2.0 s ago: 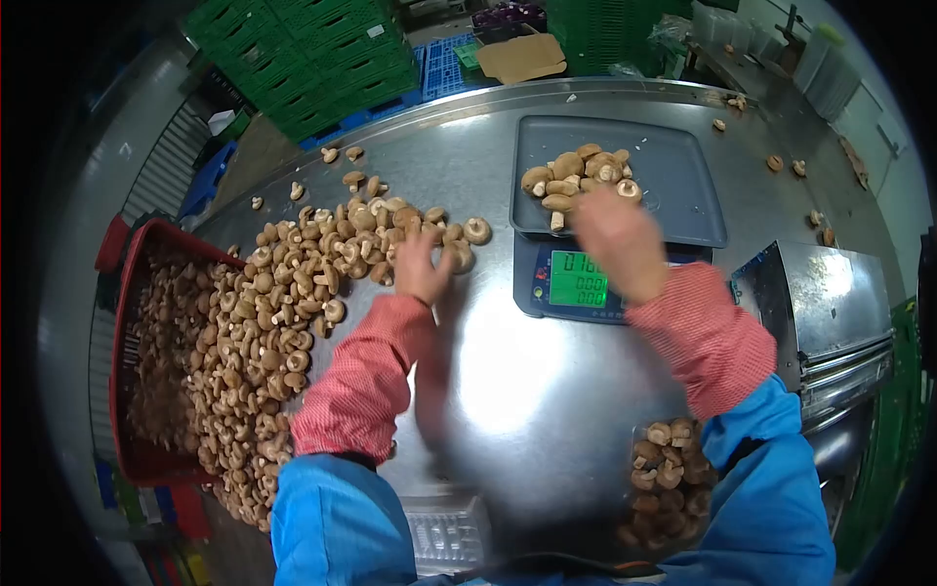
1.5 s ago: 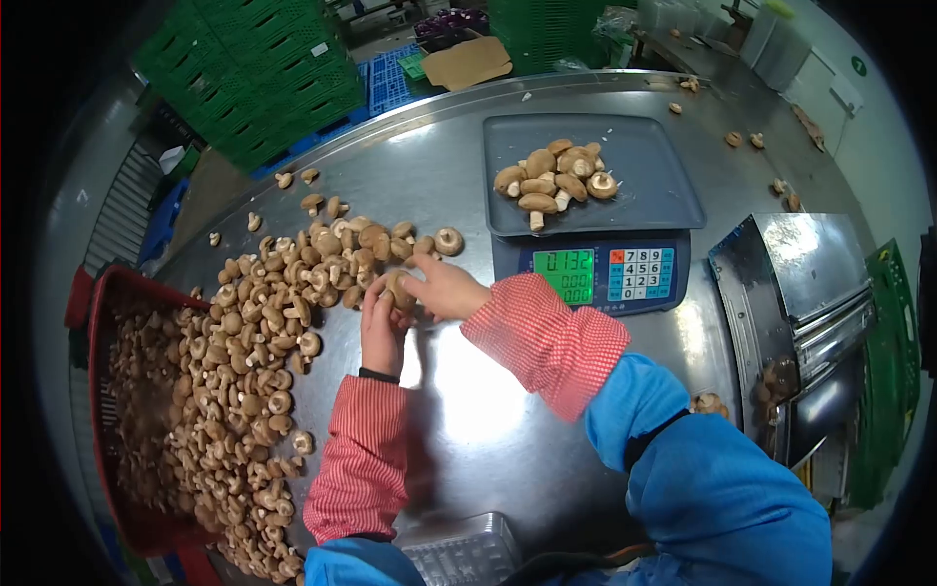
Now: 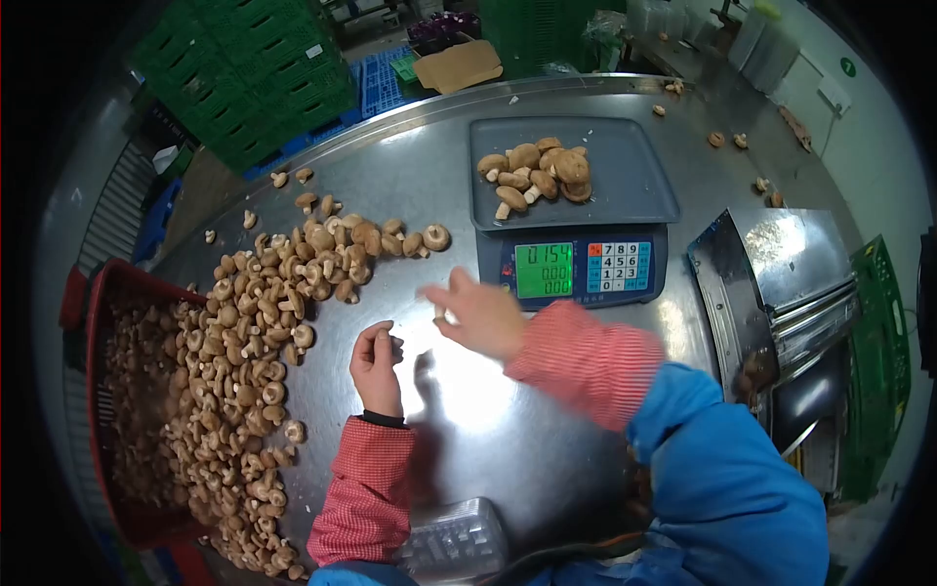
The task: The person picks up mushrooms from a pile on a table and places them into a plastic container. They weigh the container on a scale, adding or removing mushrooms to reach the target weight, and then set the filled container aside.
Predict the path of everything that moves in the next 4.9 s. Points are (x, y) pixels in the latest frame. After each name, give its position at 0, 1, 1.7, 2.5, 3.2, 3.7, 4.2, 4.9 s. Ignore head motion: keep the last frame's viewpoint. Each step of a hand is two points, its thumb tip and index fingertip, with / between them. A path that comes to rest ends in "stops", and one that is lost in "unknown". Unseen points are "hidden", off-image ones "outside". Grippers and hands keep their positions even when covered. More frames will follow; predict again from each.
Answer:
clear plastic mushroom tray: (534, 177) (558, 180) (645, 350) stops
clear plastic mushroom tray: hidden hidden hidden (436, 550) (403, 566) (328, 376) (292, 421) (326, 449)
left hand: (383, 331)/(390, 326) (501, 195)/(495, 192) (599, 372)/(593, 356) (357, 583)/(354, 577) (371, 582)/(374, 564) (292, 521)/(246, 511) (306, 447)/(258, 429) (293, 456)/(288, 443)
right hand: (449, 326)/(435, 294) (619, 177)/(616, 180) (701, 344)/(702, 338) (472, 580)/(471, 576) outside (318, 367)/(317, 353) (284, 402)/(286, 400) (325, 421)/(327, 427)

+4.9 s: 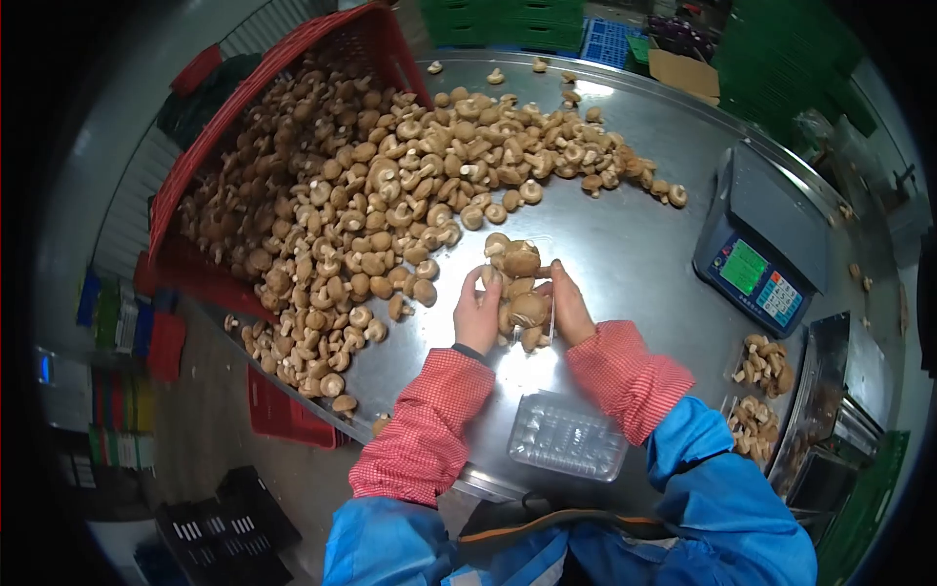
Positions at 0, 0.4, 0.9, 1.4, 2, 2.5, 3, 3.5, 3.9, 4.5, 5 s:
clear plastic mushroom tray: (520, 293) (676, 255) (780, 218) (791, 211) (791, 211) (776, 211) (722, 339) (664, 430) (643, 467) stops
left hand: (497, 278)/(483, 266) (682, 225)/(669, 210) (786, 181)/(768, 175) (735, 163)/(732, 169) (733, 221)/(731, 214) (752, 211)/(744, 204) (678, 342)/(675, 327) (608, 425)/(597, 419) (530, 421)/(520, 405) (499, 441)/(486, 428) (490, 437)/(480, 426)
right hand: (556, 266)/(535, 275) (726, 248)/(718, 247) (805, 235)/(799, 235) (761, 282)/(761, 270) (784, 228)/(782, 232) (803, 227)/(801, 223) (764, 363)/(762, 365) (702, 456)/(706, 454) (654, 492)/(656, 492) (554, 499)/(552, 497) (555, 494)/(558, 490)

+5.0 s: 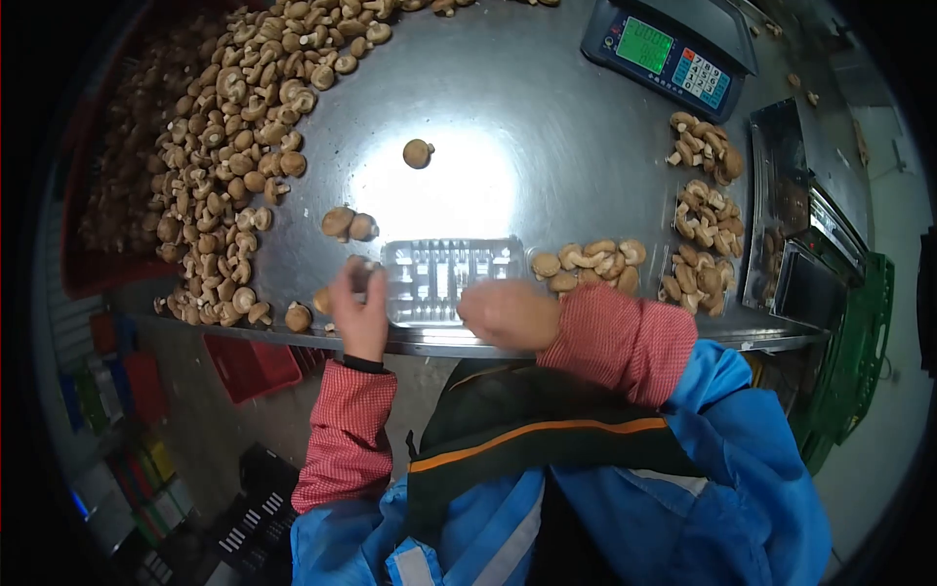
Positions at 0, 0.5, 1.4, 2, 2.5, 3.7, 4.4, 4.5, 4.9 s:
clear plastic mushroom tray: (451, 280) (522, 160) (596, 138) (466, 241) (382, 99) (324, 131) (567, 22) (613, 6) outside
left hand: (382, 276)/(371, 269) (558, 332)/(579, 303) (612, 278)/(596, 280) (429, 209)/(432, 191) (245, 299)/(201, 311) (318, 154)/(254, 120) outside outside outside
right hand: (476, 322)/(478, 316) (584, 187)/(587, 181) (638, 181)/(636, 178) (504, 260)/(493, 222) (379, 77)/(379, 72) (351, 106)/(343, 125) outside/(599, 14) outside/(641, 8) (700, 8)/(695, 17)

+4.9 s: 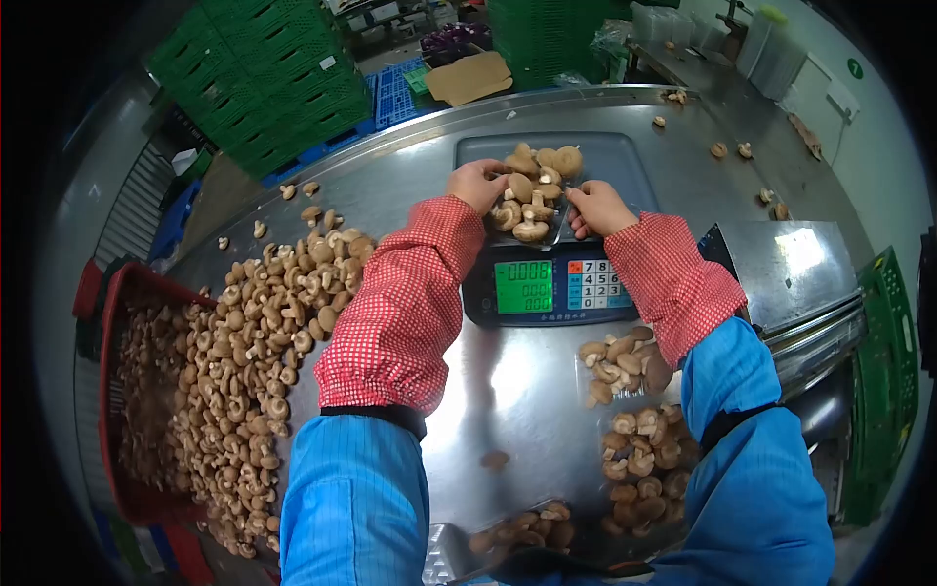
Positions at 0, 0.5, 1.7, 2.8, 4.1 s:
brown mushroom: hidden hidden (519, 139) (502, 183) hidden
left hand: (505, 177)/(500, 168) (491, 147)/(514, 156) (460, 173)/(455, 141) (485, 185)/(497, 185) (470, 216)/(459, 209)
right hand: (566, 191)/(567, 203) (514, 227)/(509, 187) (574, 149)/(575, 139) (500, 194)/(500, 182) (582, 187)/(578, 190)

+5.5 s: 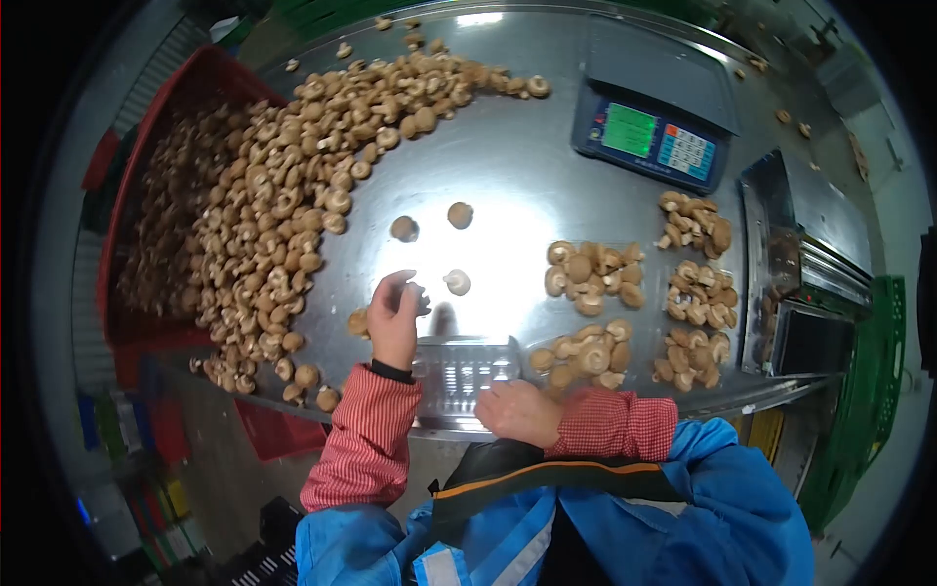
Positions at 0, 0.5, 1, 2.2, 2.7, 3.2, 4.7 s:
clear plastic mushroom tray: (466, 384) (466, 384) (429, 381) (346, 225) (363, 233) (370, 262) (344, 296)
left hand: (412, 285)/(413, 275) (392, 372)/(392, 363) (390, 381)/(398, 368) (336, 262)/(300, 240) (365, 222)/(332, 208) (344, 247)/(329, 242) (331, 293)/(325, 279)
right hand: (494, 420)/(493, 410) (493, 413)/(490, 410) (444, 403)/(444, 382) (349, 195)/(349, 197) (376, 195)/(370, 207) (381, 222)/(380, 229) (332, 288)/(334, 234)

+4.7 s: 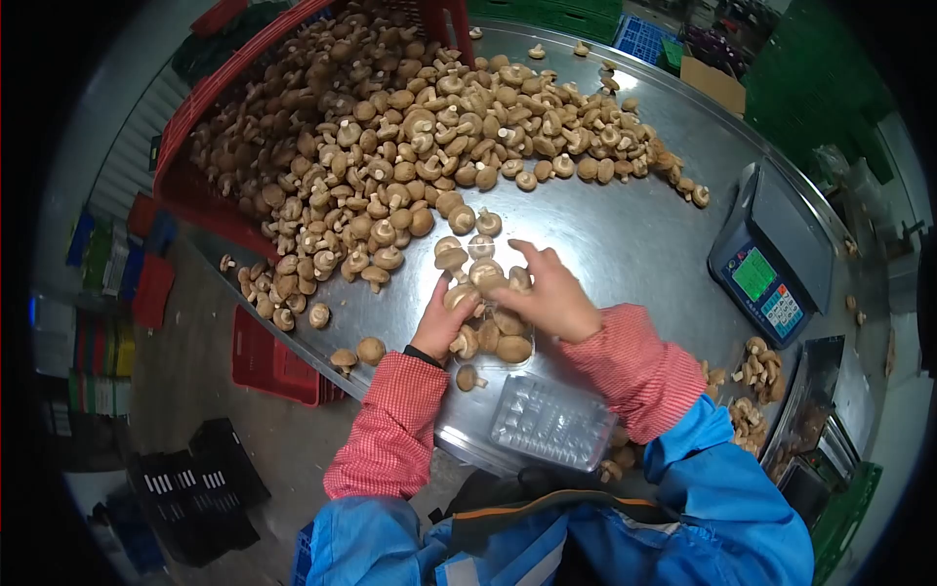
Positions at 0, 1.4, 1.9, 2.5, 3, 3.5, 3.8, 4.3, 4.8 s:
clear plastic mushroom tray: (490, 305) (795, 234) (807, 230) (807, 230) (807, 230) (807, 230) (807, 230) (805, 238) (737, 305)
brown mushroom: hidden hidden (723, 267) (827, 210) hidden hidden hidden hidden hidden
brown mushroom with pale underside: (701, 196) (701, 196) (701, 196) (701, 196) (712, 173) (787, 201) (782, 203) hidden hidden
left hand: (476, 294)/(459, 271) (806, 209)/(783, 196) (704, 281)/(710, 258) (712, 206)/(724, 189) (726, 184)/(722, 171) (802, 205)/(801, 196) (763, 206)/(756, 201) (767, 221)/(760, 216) (683, 291)/(679, 281)
right hand: (497, 296)/(518, 241) (810, 255)/(815, 248) (738, 268)/(740, 258) (823, 218)/(829, 212) (819, 231)/(817, 227) (817, 250)/(814, 247) (819, 238)/(817, 236) (812, 256)/(811, 255) (749, 328)/(746, 329)

